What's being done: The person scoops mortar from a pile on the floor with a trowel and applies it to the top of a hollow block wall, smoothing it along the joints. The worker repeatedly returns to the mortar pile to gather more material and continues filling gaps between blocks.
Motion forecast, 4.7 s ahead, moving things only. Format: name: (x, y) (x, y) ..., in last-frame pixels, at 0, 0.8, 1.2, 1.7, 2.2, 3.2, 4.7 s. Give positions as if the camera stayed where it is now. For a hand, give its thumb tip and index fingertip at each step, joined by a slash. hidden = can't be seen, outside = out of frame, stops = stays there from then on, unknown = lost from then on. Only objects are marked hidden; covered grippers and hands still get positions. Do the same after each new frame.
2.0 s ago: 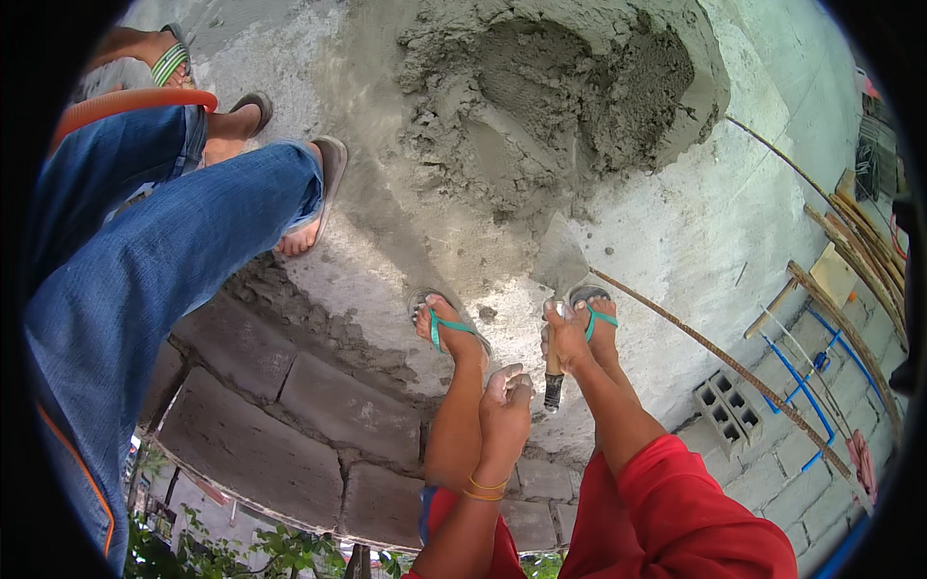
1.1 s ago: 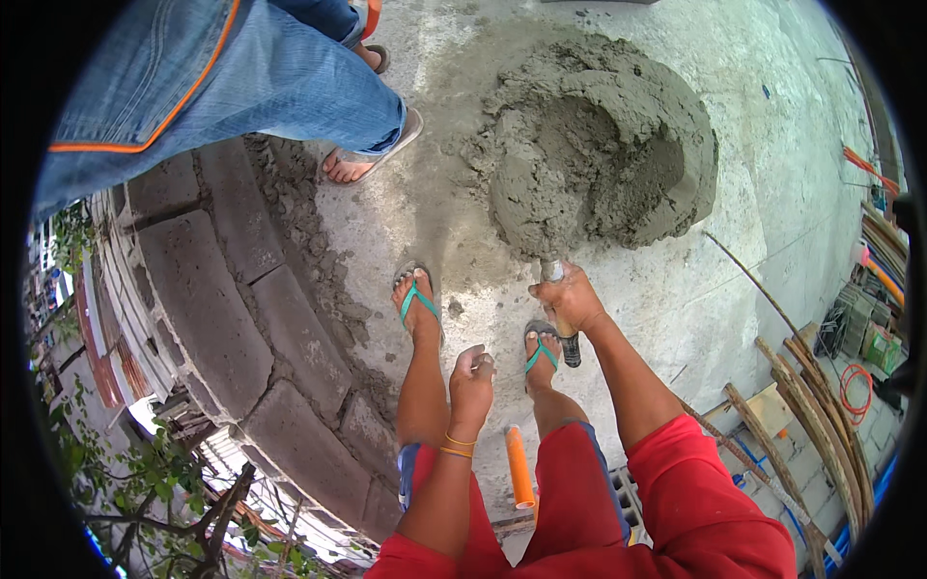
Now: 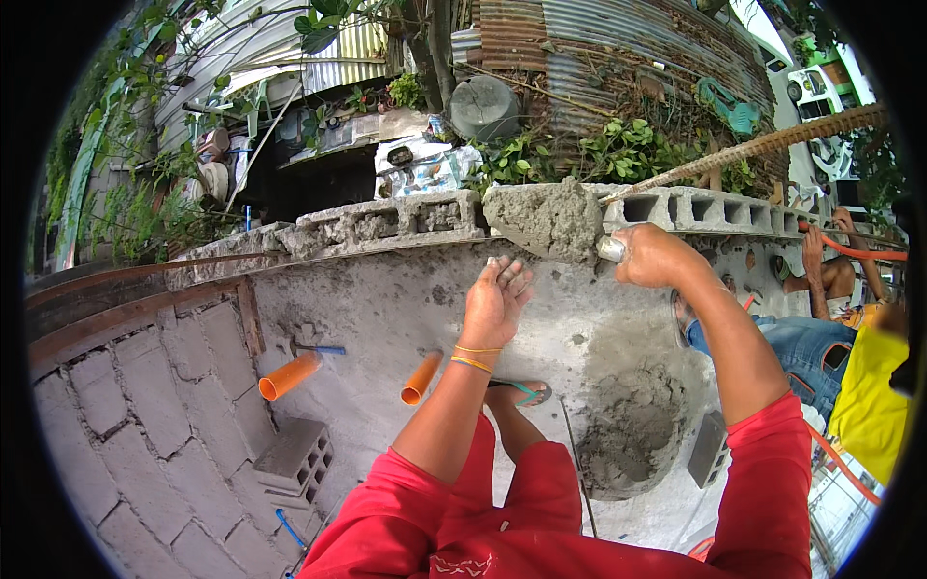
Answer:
steel masonry trowel with wooden handle: (597, 243) (529, 256) (558, 272) (623, 426) (658, 480) (596, 415) (712, 351)
left hand: (490, 260)/(507, 259) (477, 241)/(503, 242) (465, 260)/(489, 261) (564, 366)/(558, 369) (614, 432)/(607, 426) (606, 404)/(596, 399) (585, 294)/(591, 298)
right hand: (621, 275)/(616, 245) (532, 296)/(548, 273) (562, 307)/(575, 290) (607, 432)/(600, 435) (646, 480)/(648, 483) (600, 414)/(592, 408) (709, 371)/(708, 365)

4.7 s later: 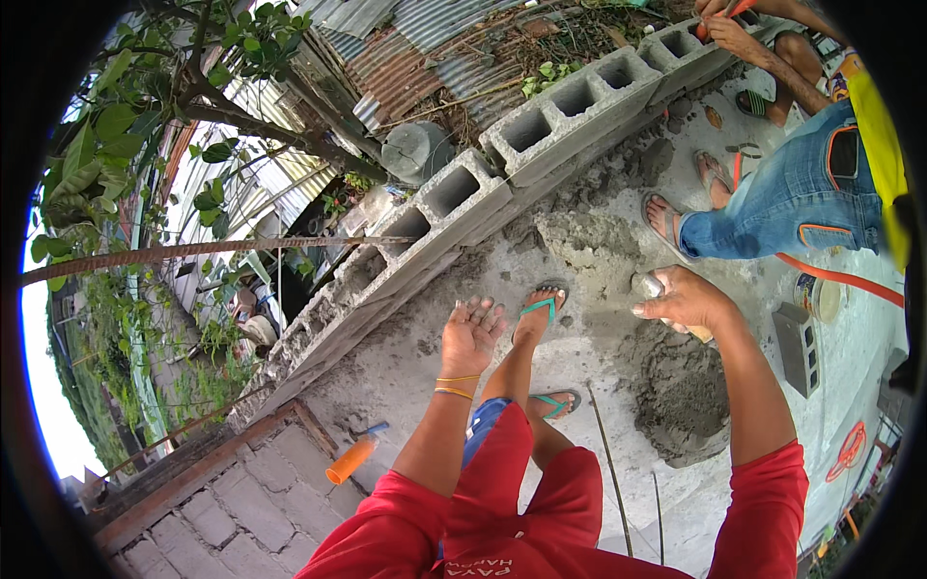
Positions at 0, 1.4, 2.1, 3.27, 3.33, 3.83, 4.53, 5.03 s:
steel masonry trowel with wooden handle: (637, 279) (710, 410) (626, 365) (654, 398) (655, 396) (585, 242) (528, 131) (563, 163)
left hand: (460, 304)/(481, 299) (585, 397)/(583, 396) (585, 366)/(581, 365) (576, 366)/(573, 364) (568, 367)/(566, 366) (457, 273)/(487, 268) (455, 236)/(483, 235) (452, 229)/(481, 231)
right hand: (637, 311)/(652, 297) (689, 411)/(698, 415) (617, 359)/(616, 368) (635, 407)/(641, 408) (637, 420)/(642, 421) (609, 275)/(614, 262) (583, 146)/(560, 124) (588, 200)/(598, 180)

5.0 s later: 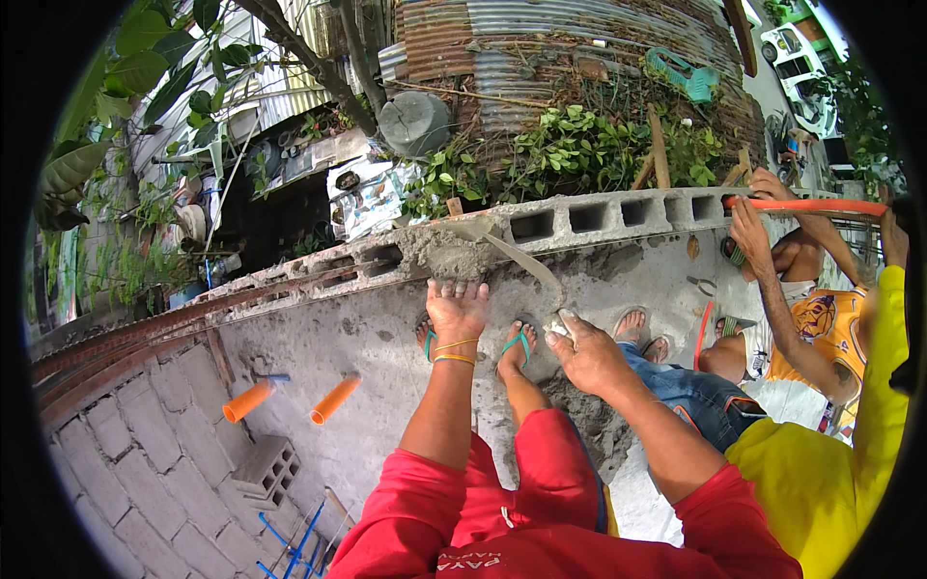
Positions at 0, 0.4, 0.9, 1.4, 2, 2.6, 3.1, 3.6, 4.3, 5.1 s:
steel masonry trowel with wooden handle: (547, 289) (526, 302) (517, 294) (548, 308) (489, 275) (513, 273) (499, 284) (456, 290) (399, 311) (441, 311)
left hand: (428, 278)/(448, 279) (425, 278)/(449, 280) (422, 279)/(449, 281) (452, 243)/(469, 253) (402, 274)/(423, 276) (399, 278)/(409, 274) (394, 276)/(408, 277) (369, 289)/(380, 291) (215, 330)/(218, 296) (205, 310)/(215, 269)
right hand: (550, 335)/(566, 313) (511, 334)/(531, 317) (504, 342)/(523, 318) (539, 359)/(552, 336) (498, 322)/(504, 297) (518, 320)/(527, 298) (500, 320)/(510, 299) (450, 334)/(468, 308) (391, 341)/(410, 320) (436, 336)/(459, 322)

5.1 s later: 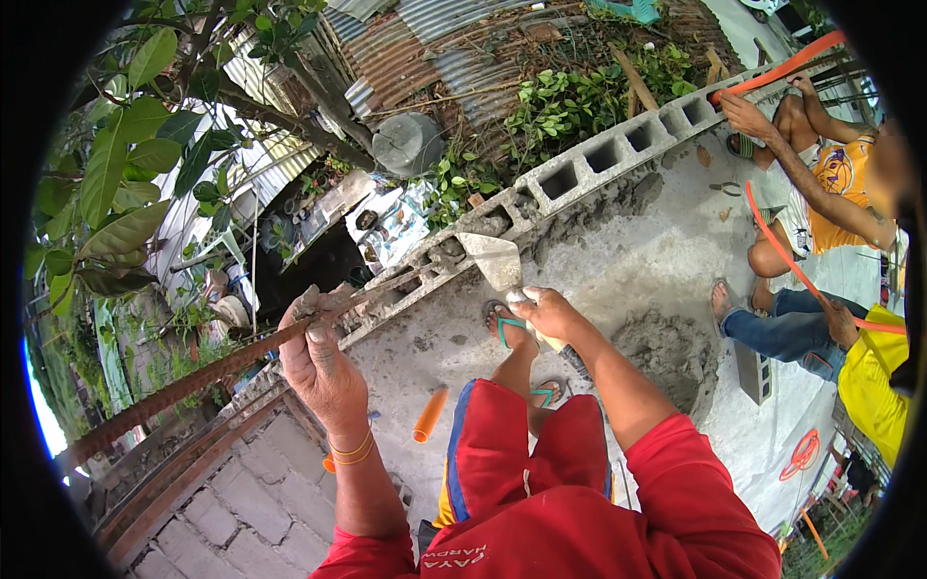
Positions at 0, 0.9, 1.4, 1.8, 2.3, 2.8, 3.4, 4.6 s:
steel masonry trowel with wooden handle: (508, 284) (639, 421) (643, 450) (593, 456) (459, 459) (323, 388) (296, 385) (291, 435)
long rusty rebar rod: (150, 502) (150, 502) (150, 502) (150, 502) (171, 489) (159, 483) (158, 483) (158, 461)
left hand: (307, 326)/(304, 290) (664, 420)/(655, 408) (333, 462)/(331, 451) (188, 453)/(184, 445) (169, 433)/(174, 428) (171, 441)/(175, 437) stops
right hand: (512, 306)/(527, 289) (627, 444)/(631, 432) (639, 466)/(641, 459) (586, 480)/(598, 463) (465, 487)/(480, 454) (330, 408)/(341, 385) (304, 407)/(308, 389) (308, 447)/(311, 432)

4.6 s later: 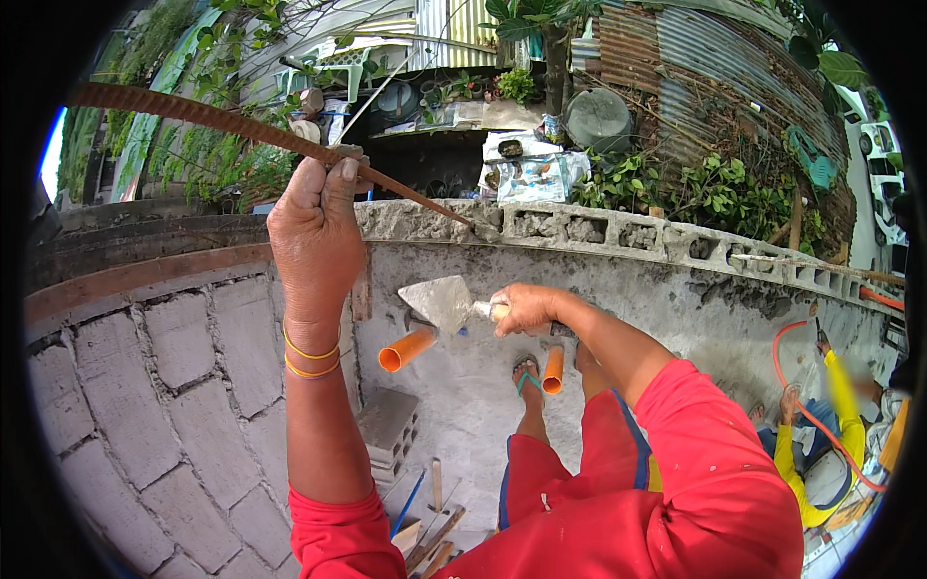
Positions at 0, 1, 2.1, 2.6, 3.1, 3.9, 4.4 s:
steel masonry trowel with wooden handle: (466, 305) (504, 283) (651, 322) (564, 245) (465, 278) (629, 293) (654, 490)
long rusty rebar rod: (333, 158) (335, 165) (324, 207) stops
left hand: (351, 161)/(358, 164) (346, 170)/(354, 168) (361, 235)/(336, 207) (449, 298)/(456, 299) (439, 396)/(442, 396) (466, 404)/(465, 400) (444, 386)/(443, 386)
right hand: (500, 337)/(496, 318) (512, 298)/(509, 302) (660, 355)/(667, 333) (595, 266)/(605, 254) (488, 292)/(487, 275) (645, 315)/(648, 296) (641, 496)/(642, 493)

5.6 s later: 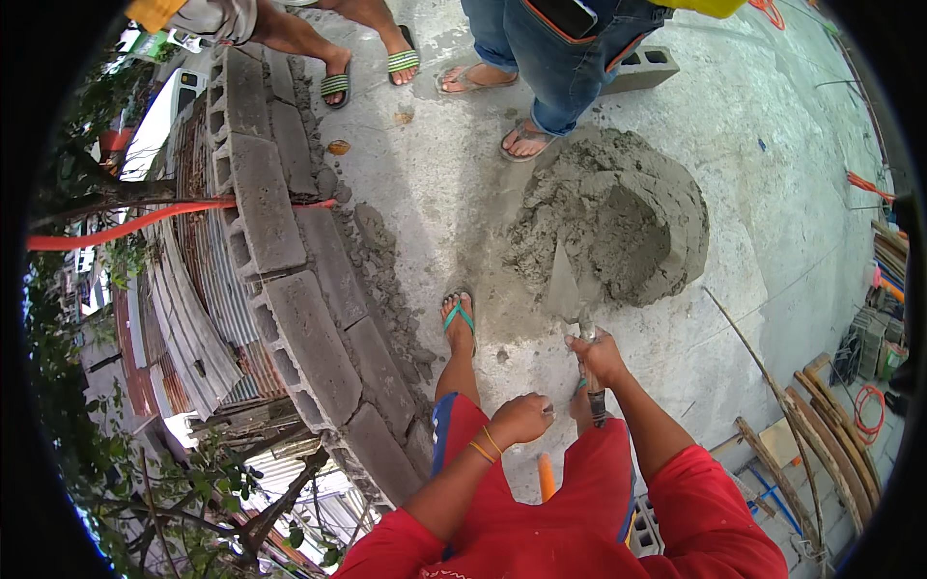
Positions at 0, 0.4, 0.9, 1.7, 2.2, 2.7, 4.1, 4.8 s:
steel masonry trowel with wooden handle: (579, 317) (541, 280) (555, 300) (566, 279) (559, 292) (561, 276) (265, 362) (318, 404)
left hand: (552, 416)/(545, 412) (534, 394)/(532, 383) (534, 387)/(532, 376) (522, 394)/(520, 385) (524, 387)/(520, 379) (521, 385)/(519, 375) (342, 421)/(354, 396) (343, 419)/(354, 398)
right hand: (569, 339)/(576, 341) (534, 284)/(543, 292) (553, 311)/(559, 309) (557, 277)/(572, 281) (554, 296)/(547, 307) (545, 273)/(550, 278) (262, 357)/(260, 346) (330, 409)/(325, 387)

